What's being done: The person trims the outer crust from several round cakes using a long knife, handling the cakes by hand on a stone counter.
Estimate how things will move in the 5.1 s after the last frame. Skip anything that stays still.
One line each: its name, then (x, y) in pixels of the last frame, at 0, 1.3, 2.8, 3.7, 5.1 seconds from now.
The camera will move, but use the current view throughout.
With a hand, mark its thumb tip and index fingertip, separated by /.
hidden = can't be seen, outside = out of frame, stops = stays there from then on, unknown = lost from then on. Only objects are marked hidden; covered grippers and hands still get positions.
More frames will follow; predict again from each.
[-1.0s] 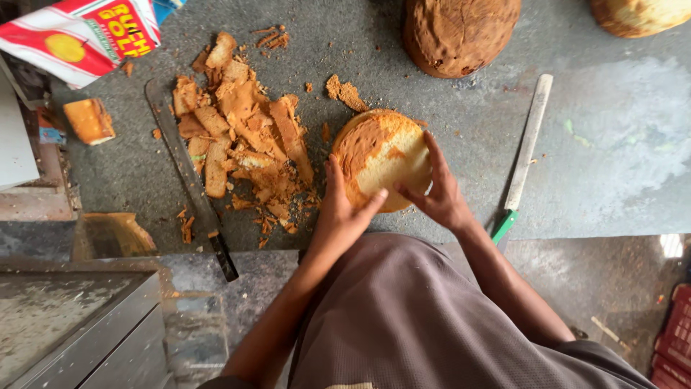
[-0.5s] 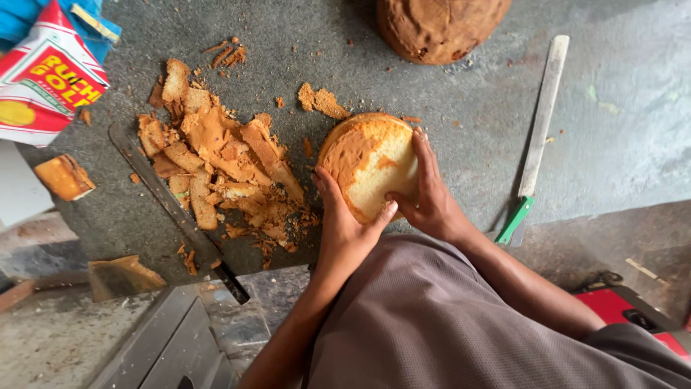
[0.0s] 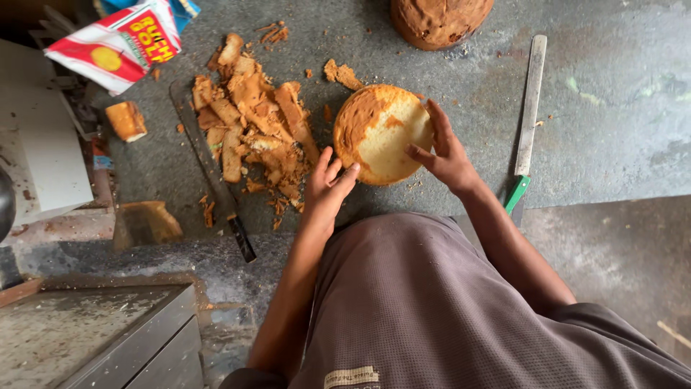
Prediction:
round pale sponge cake with partly trimmed crust: (383, 134) (429, 150) outside outside (305, 85)
round dark brown cake: (441, 16) (441, 16) (441, 16) (441, 16) (371, 201)
left hand: (354, 166)/(328, 147) (394, 170)/(373, 137) (219, 8)/outside outside (360, 222)/(329, 178)
right hand: (407, 148)/(431, 98) (446, 149)/(451, 115) outside (445, 48)/(461, 23) (414, 242)/(420, 220)

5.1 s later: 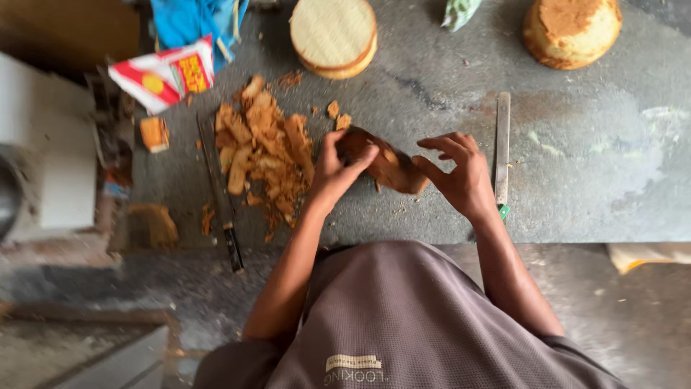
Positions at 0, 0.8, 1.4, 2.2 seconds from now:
round dark brown cake: (382, 161) (423, 179) (422, 179) (400, 161)
left hand: (374, 154)/(350, 133) (440, 227)/(422, 156) (440, 235)/(429, 163) (410, 176)/(380, 122)
right hand: (415, 162)/(420, 145) (432, 188)/(434, 183) (437, 198)/(439, 192) (449, 190)/(447, 185)

